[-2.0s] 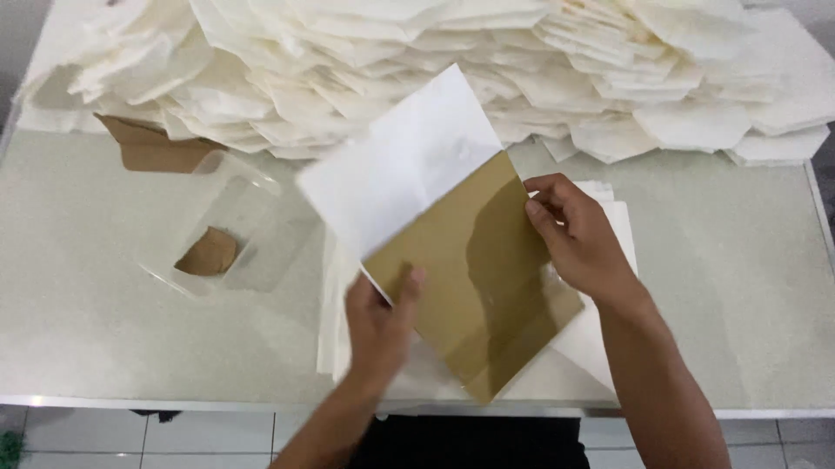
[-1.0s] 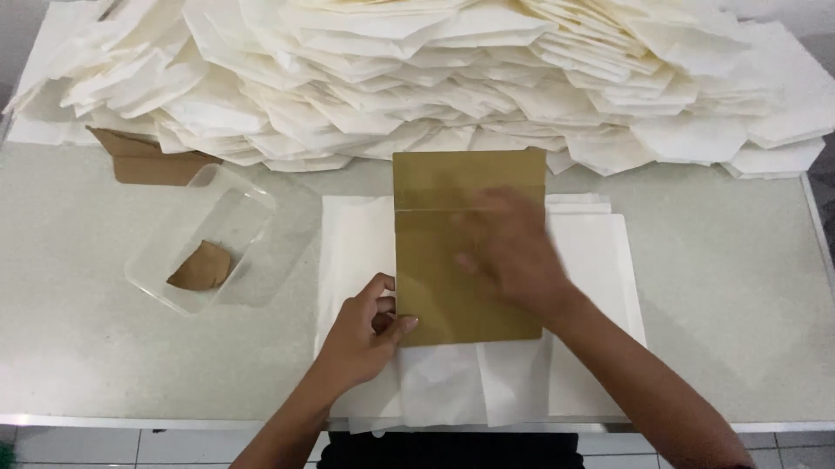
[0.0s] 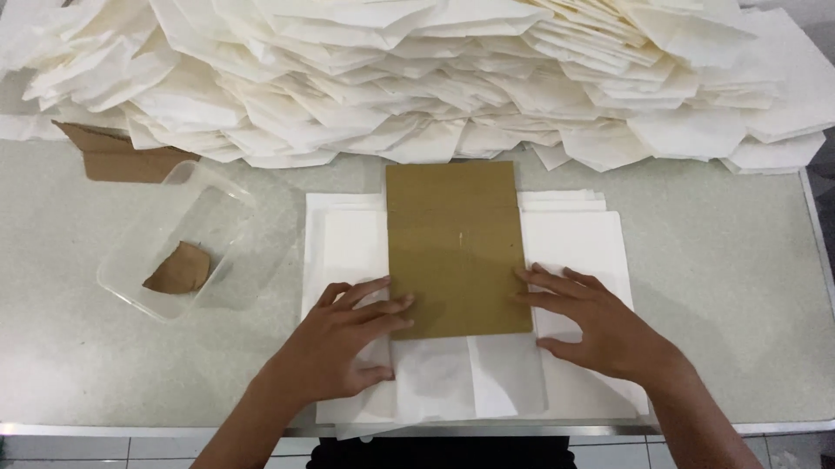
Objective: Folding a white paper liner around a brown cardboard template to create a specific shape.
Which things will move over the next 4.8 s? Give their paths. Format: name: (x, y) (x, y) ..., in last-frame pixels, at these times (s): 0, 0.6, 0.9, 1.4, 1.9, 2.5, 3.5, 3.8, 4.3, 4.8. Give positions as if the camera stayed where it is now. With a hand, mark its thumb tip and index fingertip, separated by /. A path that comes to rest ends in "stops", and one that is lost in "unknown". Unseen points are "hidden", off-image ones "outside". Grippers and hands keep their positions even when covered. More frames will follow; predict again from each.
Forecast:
brown cardboard template: (458, 250) (457, 247) (454, 249) (454, 247) (455, 248) (453, 252) (450, 360) (456, 356) (454, 348) (451, 343)
white paper liner: (467, 377) (467, 370) (465, 376) (470, 376) (467, 373) (457, 386) (441, 223) (442, 218) (450, 213) (445, 212)
left hand: (392, 376)/(409, 323) (402, 372)/(410, 341) (390, 348)/(410, 329) (407, 368)/(408, 337) (409, 359)/(411, 345) (406, 366)/(413, 355) (397, 245)/(360, 210) (406, 239)/(371, 221) (395, 238)/(382, 235) (378, 240)/(382, 210)
right hand: (544, 344)/(512, 297) (513, 370)/(502, 324) (519, 333)/(505, 310) (536, 354)/(512, 310) (520, 371)/(515, 293) (521, 262)/(530, 230) (356, 359)/(358, 362) (441, 243)/(444, 225) (518, 189)/(550, 169) (526, 194)/(532, 179)

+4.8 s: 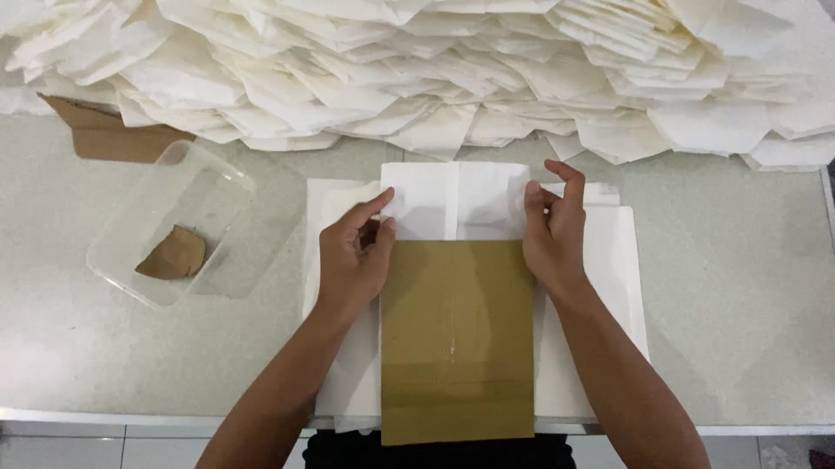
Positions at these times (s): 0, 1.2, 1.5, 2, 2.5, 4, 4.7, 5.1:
white paper liner: (455, 202) (458, 207) (459, 206) (463, 209) (461, 214) (459, 222) (458, 224) (455, 235)
left hand: (384, 229)/(389, 199) (425, 244)/(405, 219) (425, 240)/(404, 219) (424, 241)/(416, 228) (437, 240)/(437, 227) (435, 250)/(435, 236) (410, 261)/(442, 238) (416, 239)/(444, 227)
right hand: (541, 186)/(547, 170) (479, 205)/(489, 199) (481, 211)/(488, 201) (483, 228)/(506, 193) (471, 247)/(478, 200) (489, 249)/(478, 231) (468, 249)/(453, 247) (464, 266)/(446, 272)

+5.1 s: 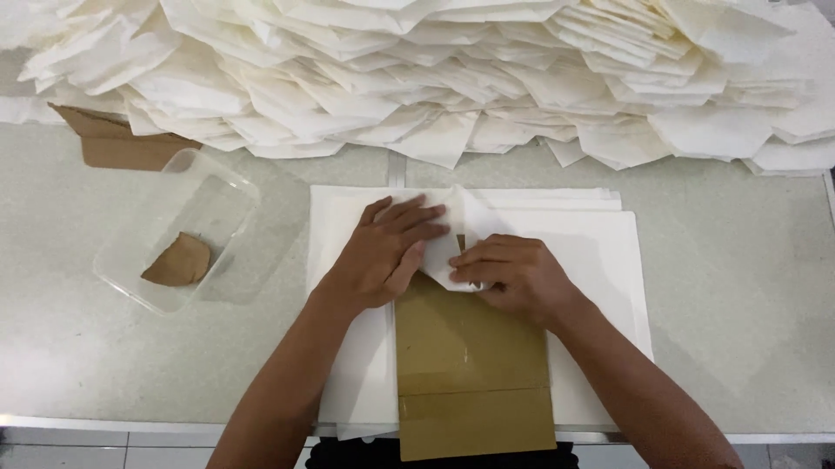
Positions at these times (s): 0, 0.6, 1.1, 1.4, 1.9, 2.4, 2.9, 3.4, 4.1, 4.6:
brown cardboard template: (472, 354) (471, 361) (466, 342) (468, 339) (468, 336) (470, 334) (469, 329) (471, 329) (464, 332) (464, 332)
white paper liner: (457, 241) (453, 246) (460, 218) (451, 218) (450, 214) (455, 219) (459, 220) (463, 225) (461, 232) (465, 234)
left hand: (419, 245)/(446, 233) (442, 290)/(433, 246) (421, 240)/(421, 226) (440, 240)/(444, 238) (477, 254)/(473, 224) (469, 262)/(471, 270) (435, 234)/(444, 239) (419, 247)/(443, 248) (442, 229)/(447, 217) (442, 202)/(459, 178)
right hand: (466, 272)/(449, 278) (479, 277)/(468, 257) (500, 238)/(489, 226) (485, 239)/(463, 231) (482, 238)/(461, 234) (476, 242)/(469, 233) (499, 233)/(467, 230) (457, 272)/(442, 253) (462, 298)/(447, 269) (458, 315)/(450, 284)

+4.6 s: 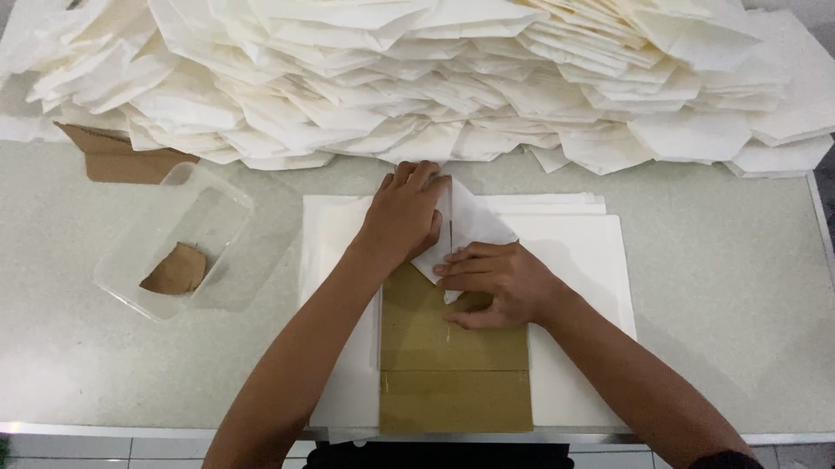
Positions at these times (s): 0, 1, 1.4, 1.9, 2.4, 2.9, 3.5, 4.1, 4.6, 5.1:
left hand: (430, 208)/(446, 185) (452, 225)/(468, 203) (448, 223)/(466, 205) (446, 225)/(469, 203) (447, 224)/(469, 204) (447, 227)/(465, 205) (445, 224)/(462, 202) (444, 223)/(463, 200) (446, 227)/(463, 210) (446, 226)/(454, 208)
right hand: (444, 318)/(436, 287) (448, 297)/(455, 291) (461, 287)/(456, 289) (455, 285)/(452, 288) (444, 295)/(443, 293) (449, 280)/(452, 276) (448, 289)/(434, 280) (452, 284)/(438, 285) (446, 300)/(440, 296) (449, 289)/(463, 287)

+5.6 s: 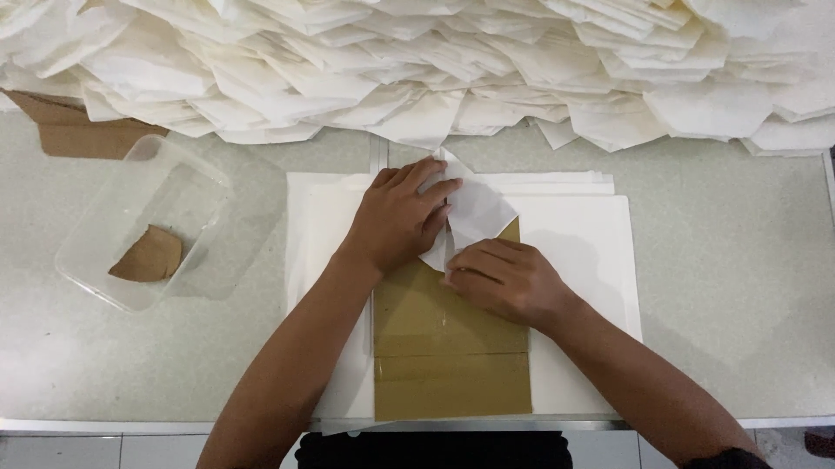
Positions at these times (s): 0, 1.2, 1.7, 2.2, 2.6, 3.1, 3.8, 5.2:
left hand: (446, 206)/(455, 186) (445, 206)/(456, 188) (453, 238)/(457, 203) (458, 285)/(454, 205) (464, 296)/(460, 198) (467, 298)/(453, 173) (467, 300)/(449, 166) (454, 244)/(468, 183)
right hand: (447, 276)/(452, 281) (443, 281)/(436, 280) (449, 290)/(436, 293) (445, 308)/(436, 304) (489, 208)/(490, 195) (489, 211)/(476, 189) (485, 229)/(452, 213) (452, 281)/(467, 179)

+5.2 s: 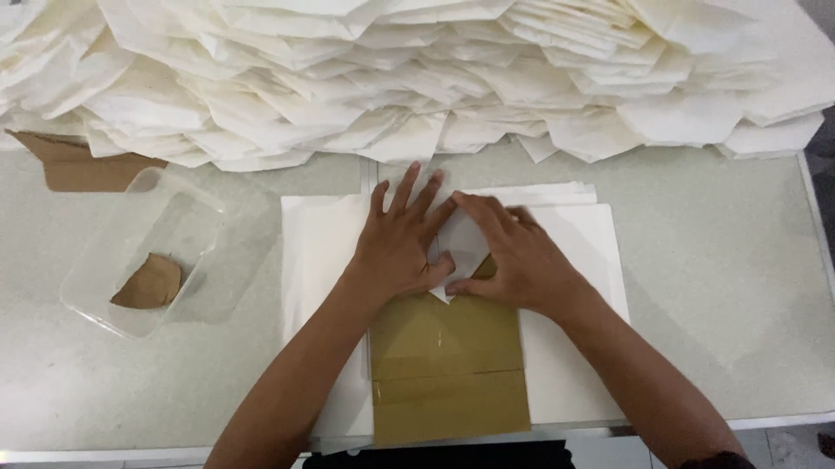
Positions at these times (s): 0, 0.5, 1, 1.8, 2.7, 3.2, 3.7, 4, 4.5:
left hand: (446, 257)/(457, 197) (462, 275)/(459, 198) (458, 281)/(446, 224) (414, 227)/(415, 193) (447, 354)/(438, 292) (442, 281)/(444, 271) (414, 211)/(409, 187) (416, 190)/(419, 182) (422, 183)/(426, 177)
right hand: (445, 293)/(453, 194) (455, 293)/(450, 200) (456, 303)/(457, 231) (437, 212)/(429, 186) (439, 216)/(428, 185) (440, 214)/(430, 185) (437, 212)/(445, 157) (444, 213)/(459, 173) (453, 182)/(449, 183)

